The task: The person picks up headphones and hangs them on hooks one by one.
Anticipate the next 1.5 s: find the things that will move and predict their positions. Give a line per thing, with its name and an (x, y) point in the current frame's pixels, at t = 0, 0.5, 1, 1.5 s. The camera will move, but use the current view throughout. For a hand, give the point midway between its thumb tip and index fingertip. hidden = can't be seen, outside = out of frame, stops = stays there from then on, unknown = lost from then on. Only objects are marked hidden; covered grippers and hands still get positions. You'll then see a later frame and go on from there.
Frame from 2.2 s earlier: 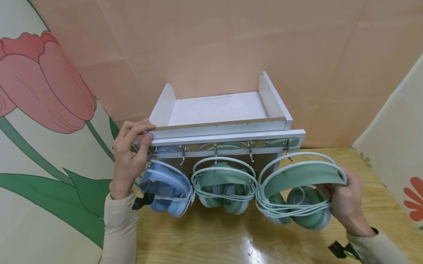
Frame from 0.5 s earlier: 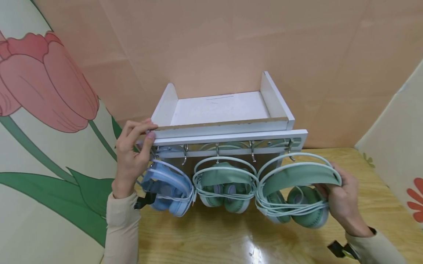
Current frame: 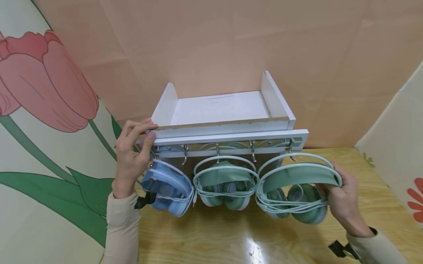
right hand: (328, 177) (324, 178) (319, 177) (319, 173)

